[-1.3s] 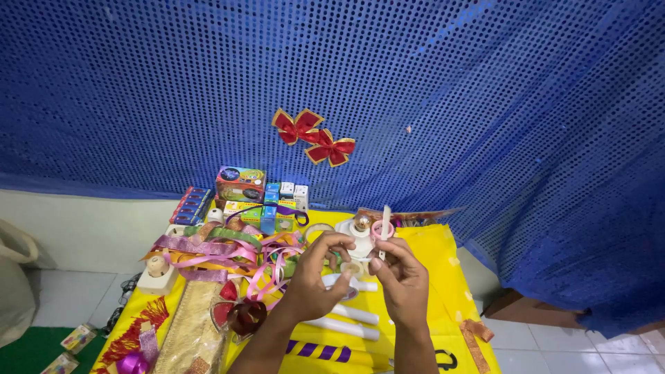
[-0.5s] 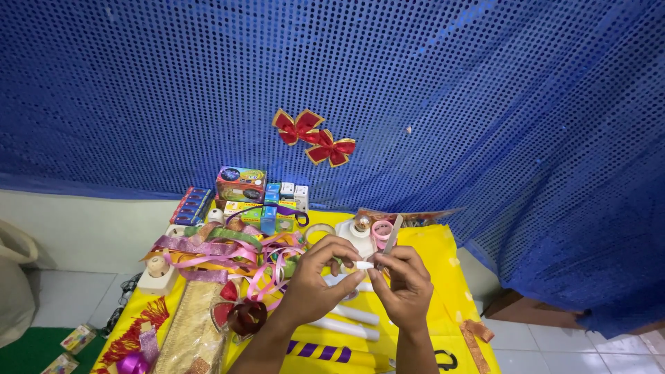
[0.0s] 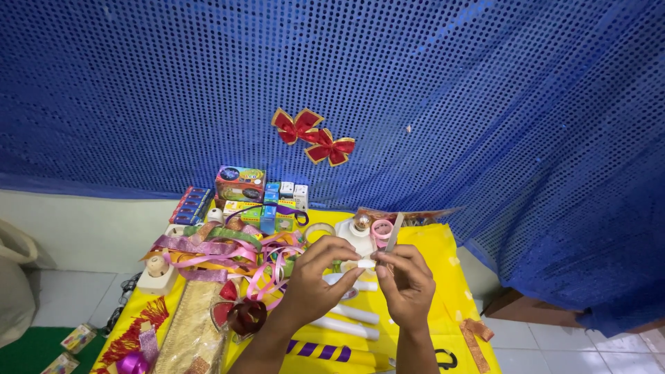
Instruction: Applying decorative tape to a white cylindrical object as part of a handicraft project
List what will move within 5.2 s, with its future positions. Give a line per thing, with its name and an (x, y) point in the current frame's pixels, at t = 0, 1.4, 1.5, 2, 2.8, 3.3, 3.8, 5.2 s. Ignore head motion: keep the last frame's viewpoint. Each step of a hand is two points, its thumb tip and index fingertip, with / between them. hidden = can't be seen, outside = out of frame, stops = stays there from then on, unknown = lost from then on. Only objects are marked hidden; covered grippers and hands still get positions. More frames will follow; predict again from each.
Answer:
metal cutter blade: (394, 236) (373, 242) (373, 243) (373, 241) (368, 250) (362, 261) (360, 267) (360, 267)
small piece of white double-sided tape: (366, 264) (363, 260) (361, 259) (358, 257) (351, 257) (347, 255) (345, 258) (348, 262)
left hand: (361, 268)/(357, 259) (358, 264)/(355, 258) (357, 265)/(354, 251) (356, 260)/(349, 256) (344, 251)/(340, 252) (340, 260)/(335, 262) (342, 262)/(329, 267) (349, 267)/(340, 271)
right hand: (378, 265)/(377, 255) (372, 259)/(375, 256) (374, 259)/(378, 257) (373, 260)/(376, 257) (363, 266)/(365, 260) (366, 275)/(368, 268) stops

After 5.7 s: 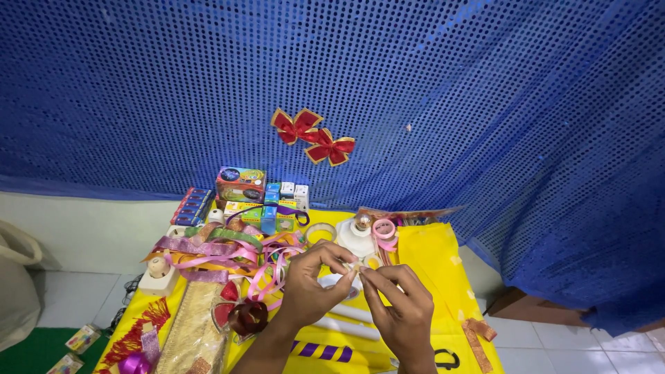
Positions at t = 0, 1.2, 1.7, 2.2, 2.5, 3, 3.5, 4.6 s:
metal cutter blade: (359, 269) (360, 271) (361, 271) (362, 272) (362, 272) (362, 271) (361, 270) (407, 250)
small piece of white double-sided tape: (350, 266) (348, 264) (348, 264) (345, 261) (347, 264) (352, 267) (355, 269) (330, 248)
left hand: (355, 272)/(343, 276) (347, 269)/(338, 272) (348, 269)/(338, 272) (343, 267)/(334, 270) (348, 268)/(338, 272) (354, 274)/(345, 276) (359, 276)/(352, 277) (329, 257)/(323, 258)
right hand: (363, 279)/(362, 270) (365, 282)/(365, 273) (366, 283)/(366, 273) (369, 283)/(367, 274) (369, 283)/(367, 274) (368, 282)/(365, 273) (365, 280)/(365, 270) (399, 261)/(396, 267)

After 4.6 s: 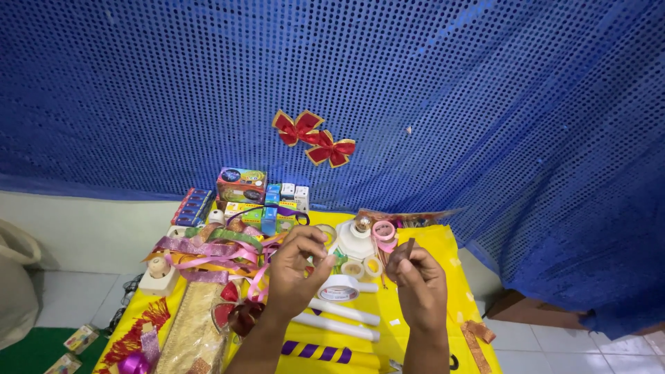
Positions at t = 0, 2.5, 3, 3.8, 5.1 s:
metal cutter blade: (408, 250) (415, 243) (415, 251) (415, 265) (419, 266)
small piece of white double-sided tape: (332, 248) (339, 242) (354, 262) (356, 267) (359, 270)
left hand: (331, 257)/(325, 258) (325, 260)/(336, 252) (350, 271)/(348, 265) (353, 276)/(345, 272) (354, 283)/(349, 272)
right hand: (400, 262)/(398, 267) (403, 257)/(399, 251) (402, 251)/(396, 250) (367, 269)/(390, 271) (370, 268)/(393, 273)

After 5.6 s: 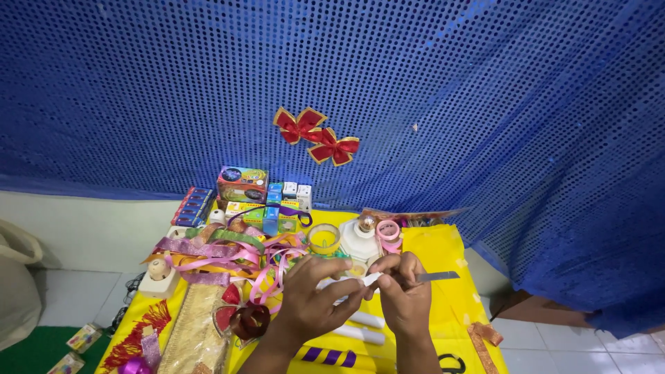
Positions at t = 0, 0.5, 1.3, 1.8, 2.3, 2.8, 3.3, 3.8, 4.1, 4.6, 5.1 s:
metal cutter blade: (433, 276) (429, 283) (418, 269) (388, 268) (355, 267) (360, 268) (356, 269) (354, 269) (355, 266) stops
small piece of white double-sided tape: (371, 278) (364, 275) (359, 286) (336, 247) (346, 264) (351, 268) stops
left hand: (365, 286)/(358, 286) (357, 278)/(351, 282) (347, 273)/(342, 276) (333, 256)/(331, 257) (344, 265)/(341, 269) (353, 273)/(349, 275) (351, 270)/(347, 272) stops
right hand: (382, 276)/(405, 282) (375, 274)/(403, 285) (381, 267)/(396, 278) (378, 255)/(377, 274) (362, 280)/(362, 276) (360, 283)/(367, 280) (357, 281)/(363, 277) (357, 278)/(358, 272) (361, 278)/(361, 270) stops

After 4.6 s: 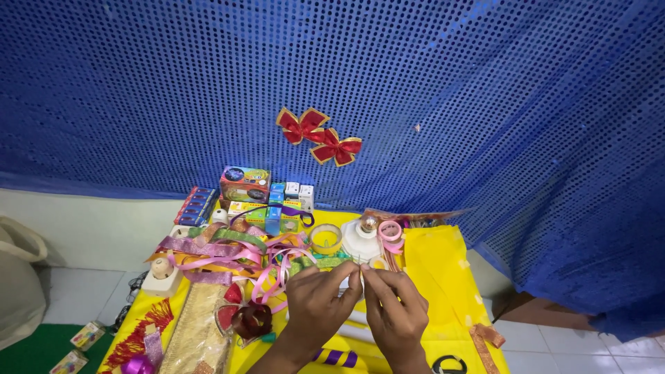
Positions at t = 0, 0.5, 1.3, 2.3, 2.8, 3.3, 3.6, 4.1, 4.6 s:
metal cutter blade: (359, 265) (357, 264) (357, 268) (364, 266) (367, 268) (377, 273) (407, 256) (389, 289) (383, 302)
small piece of white double-sided tape: (359, 269) (358, 267) (354, 264) (356, 263) (356, 263) (351, 260) (345, 260) stops
left hand: (355, 268)/(355, 270) (354, 267)/(353, 269) (345, 262)/(346, 263) (349, 265)/(348, 263) (346, 264)/(346, 263) (342, 262)/(344, 261) (338, 264)/(339, 262) (334, 268)/(333, 262) (339, 268)/(331, 273)
right hand: (365, 277)/(365, 269) (361, 276)/(364, 267) (363, 280)/(363, 270) (367, 278)/(366, 269) (367, 280)/(367, 272) (377, 285)/(375, 277) (416, 266)/(412, 262) (401, 290)/(395, 295) (395, 278)/(389, 280)

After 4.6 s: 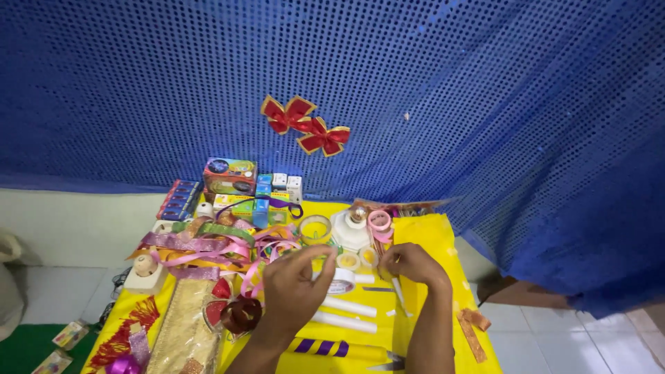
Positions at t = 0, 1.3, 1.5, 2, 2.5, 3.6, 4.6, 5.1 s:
small piece of white double-sided tape: (337, 248) (367, 269) (372, 263) (376, 259) (375, 259) (368, 261) stops
left hand: (334, 258)/(326, 263) (358, 274)/(361, 275) (367, 278)/(365, 271) (361, 271)/(371, 264) (361, 270)/(370, 258) (364, 268)/(364, 256) (364, 270)/(364, 261) (364, 272)/(360, 269)
right hand: (388, 266)/(382, 268) (373, 271)/(376, 267) (378, 266)/(380, 263) (379, 262)/(382, 261) (377, 264)/(381, 263) (375, 266)/(377, 263) stops

